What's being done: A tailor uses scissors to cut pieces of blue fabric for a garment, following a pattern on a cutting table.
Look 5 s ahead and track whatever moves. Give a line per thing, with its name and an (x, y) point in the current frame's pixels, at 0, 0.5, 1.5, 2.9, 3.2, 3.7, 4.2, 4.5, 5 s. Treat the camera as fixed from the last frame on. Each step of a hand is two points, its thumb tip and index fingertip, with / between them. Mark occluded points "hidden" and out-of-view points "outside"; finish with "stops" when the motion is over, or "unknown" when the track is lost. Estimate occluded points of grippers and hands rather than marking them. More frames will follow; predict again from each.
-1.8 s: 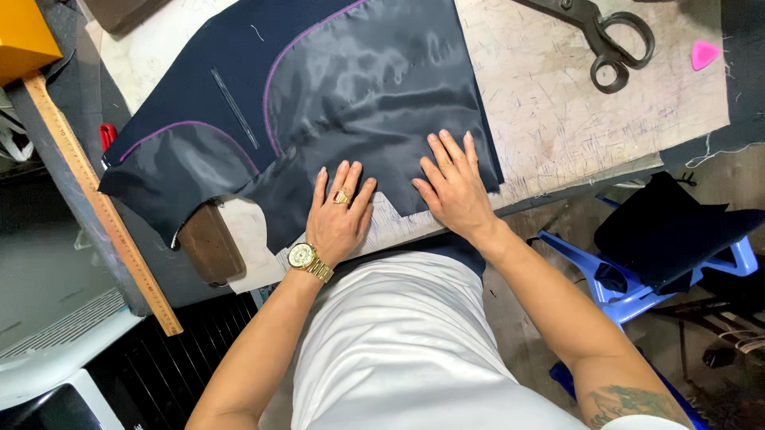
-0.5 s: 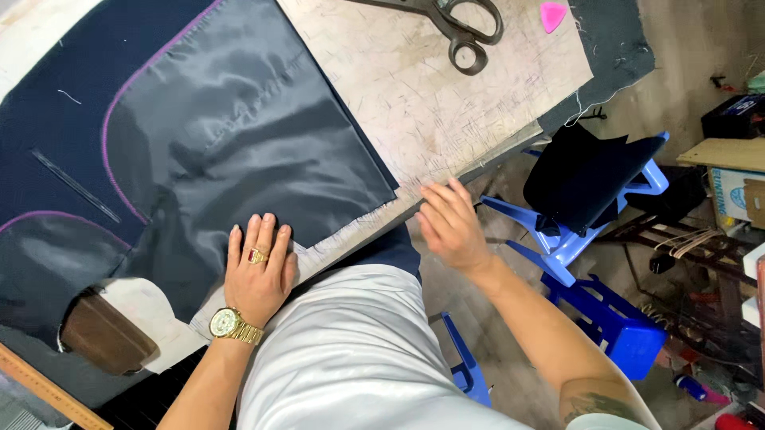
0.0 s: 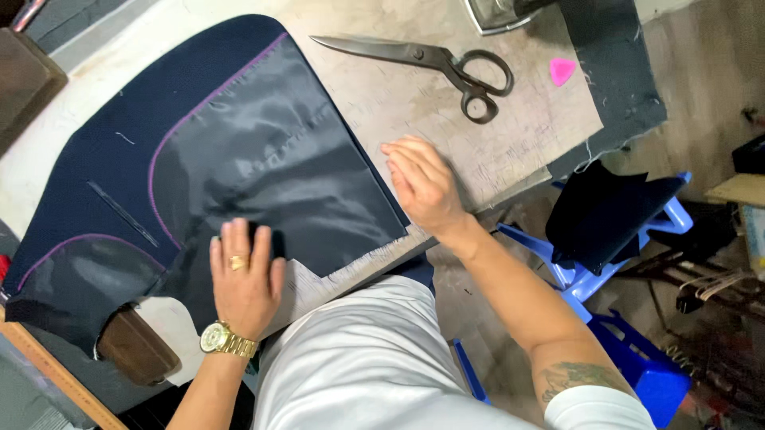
navy jacket front panel with lining: (209, 191) (218, 187) (140, 82) (117, 177) (102, 185) (136, 198) (186, 218) stops
large tailor's scissors: (436, 60) (436, 60) (436, 60) (436, 60) (436, 60) (432, 56) (412, 119) (400, 136) (412, 154)
left hand: (284, 263)/(273, 235) (45, 212)/(28, 194) outside outside (293, 241)/(278, 226) (129, 298)/(137, 293) (240, 288)/(236, 282) (289, 249)/(279, 247) (300, 245)/(286, 251)
right hand: (383, 169)/(379, 161) (304, 76)/(304, 53) (384, 254)/(370, 251) (209, 355)/(191, 338) (389, 154)/(387, 142) (468, 102)/(458, 81) (450, 157)/(452, 148) (430, 164)/(441, 144) (433, 178)/(429, 159)

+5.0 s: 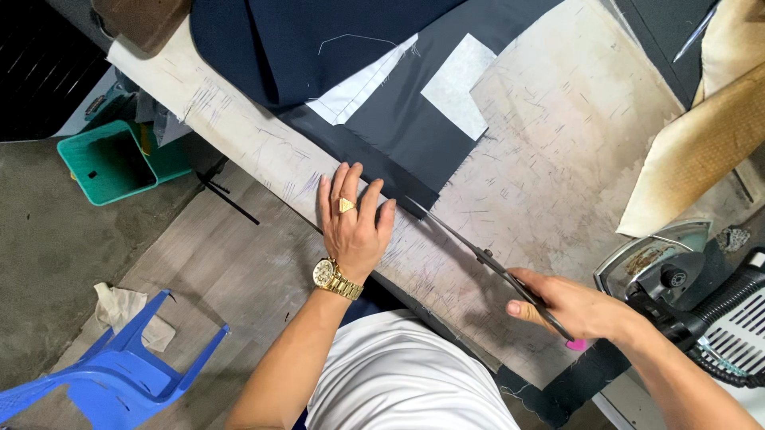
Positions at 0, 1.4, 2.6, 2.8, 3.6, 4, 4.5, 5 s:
large tailor's scissors: (490, 262) (503, 241) (472, 215) (471, 216) (450, 207) (442, 200) (440, 197) (429, 185)
left hand: (391, 195)/(380, 181) (386, 193)/(362, 172) (383, 191)/(358, 166) (380, 191)/(359, 167) (268, 107)/(293, 64) (261, 107)/(286, 63) (261, 108)/(284, 61) (259, 105)/(280, 56)
right hand: (507, 305)/(501, 283) (505, 277)/(509, 270) (460, 247)/(463, 238) (455, 249)/(460, 241) (431, 238)/(450, 240) (418, 227)/(426, 211) (414, 228)/(419, 202) (393, 214)/(417, 206)

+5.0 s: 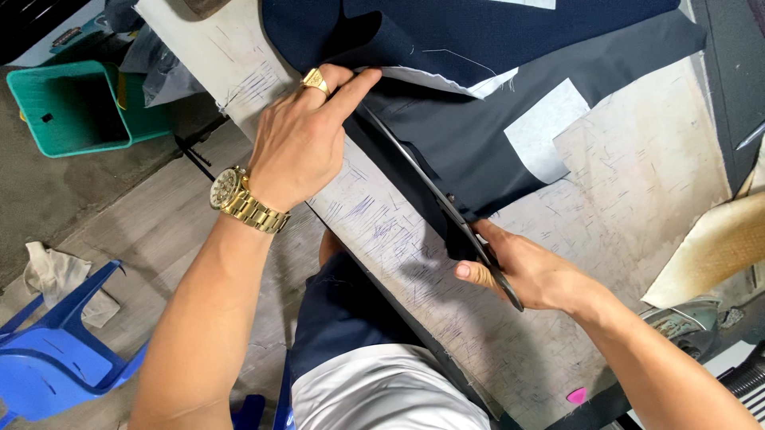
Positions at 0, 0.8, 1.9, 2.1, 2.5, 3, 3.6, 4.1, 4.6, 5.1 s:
navy jacket front panel with lining: (454, 72) (453, 68) (456, 67) (456, 64) (476, 42) stops
large tailor's scissors: (452, 213) (446, 204) (431, 205) (435, 209) (527, 281) (565, 301) (566, 319) (572, 315) stops
brown wooden pressing block: (203, 6) (203, 6) (203, 6) (203, 6) (203, 6) (203, 6) (203, 6) outside (319, 206) (447, 292)
steam iron: (681, 334) (681, 334) (681, 334) (681, 334) (681, 334) (681, 334) (681, 334) (681, 334) (681, 334) (654, 352)
dark strip of lining fabric: hidden (394, 166) (394, 166) (394, 166) (285, 287) (219, 360) hidden hidden hidden hidden
left hand: (329, 119)/(374, 69) (326, 116)/(369, 55) (337, 109)/(345, 52) (335, 109)/(349, 60) (433, 159)/(416, 150) (210, 323)/(209, 317) (443, 324)/(472, 320) outside (308, 232)/(297, 191) (433, 316)/(438, 290)
right hand: (456, 270)/(471, 256) (445, 258)/(461, 251) (425, 256)/(444, 257) (443, 267)/(445, 265) (540, 348)/(525, 346) (558, 356)/(571, 352) (552, 372)/(567, 363) (464, 294)/(479, 287) (644, 385)/(685, 402) (691, 359)/(680, 370)

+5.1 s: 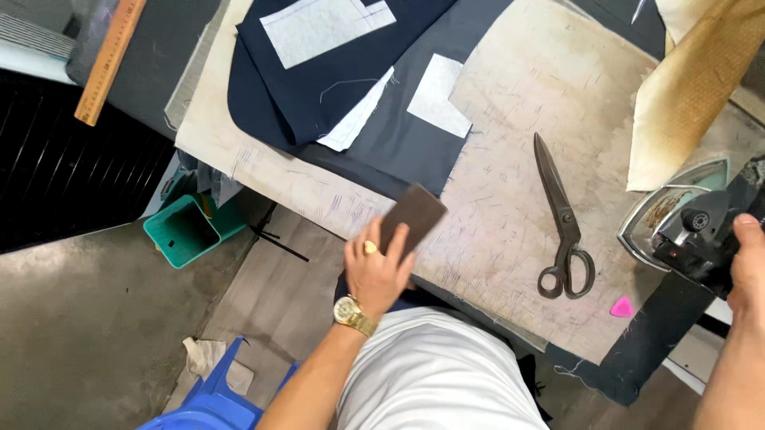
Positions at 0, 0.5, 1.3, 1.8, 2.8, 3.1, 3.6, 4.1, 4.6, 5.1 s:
navy jacket front panel with lining: (365, 66) (365, 66) (365, 66) (365, 66) (365, 66) (365, 66) (365, 66) (377, 26) (379, 26) (376, 19)
brown wooden pressing block: (406, 223) (280, 232) (244, 208) (392, 200) (483, 254) (280, 163) (180, 93) stops
steam iron: (699, 227) (614, 223) (359, 181) (506, 234) (721, 169) outside outside stops
left hand: (415, 250)/(403, 226) (301, 250)/(276, 238) (259, 225)/(233, 209) (401, 225)/(389, 203) (479, 278)/(479, 254) (316, 192)/(285, 170) (230, 92)/(227, 95) (298, 71)/(295, 70) (299, 69)/(293, 57) (363, 171)/(371, 159)
right hand: (740, 217)/(736, 232) (633, 217)/(642, 207) (352, 206)/(380, 190) (509, 246)/(524, 231) unknown

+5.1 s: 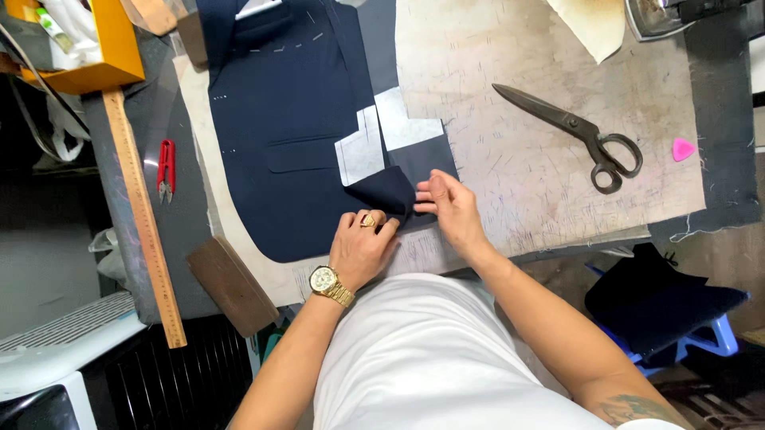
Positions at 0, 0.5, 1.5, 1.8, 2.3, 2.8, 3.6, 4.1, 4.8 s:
left hand: (396, 235)/(395, 224) (390, 241)/(386, 224) (351, 248)/(354, 243) (352, 244)/(353, 240) (360, 153)/(357, 137) (403, 195)/(399, 172) (388, 185)/(372, 162) (305, 194)/(283, 176) (272, 147)/(256, 119)
right hand: (431, 178)/(431, 173) (378, 201)/(379, 180) (390, 224)/(406, 186) (445, 216)/(464, 185) (428, 234)/(431, 225) (549, 169)/(554, 163) (615, 158)/(620, 154) (581, 179)/(585, 175) (469, 182)/(462, 172)

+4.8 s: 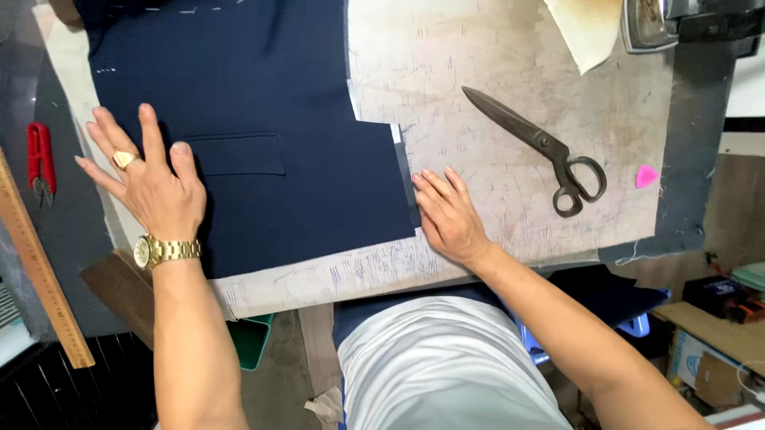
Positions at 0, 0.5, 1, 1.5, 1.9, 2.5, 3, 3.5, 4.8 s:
navy jacket front panel with lining: (245, 113) (245, 113) (245, 113) (245, 113) (245, 113) (245, 113) (245, 113) (245, 113) (426, 213)
left hand: (180, 147)/(154, 109) (183, 151)/(156, 115) (202, 134)/(173, 95) (310, 64)/(317, 34) (319, 180)/(307, 143) (294, 149)/(291, 130) (311, 64)/(317, 42) (231, 157)/(221, 137) (230, 324)/(245, 302)
right hand: (422, 207)/(415, 196) (416, 210)/(407, 204) (418, 208)/(410, 201) (416, 206)/(407, 195) (415, 204)/(408, 193) (411, 206)/(406, 198) (377, 192)/(373, 185) (399, 230)/(398, 224) outside

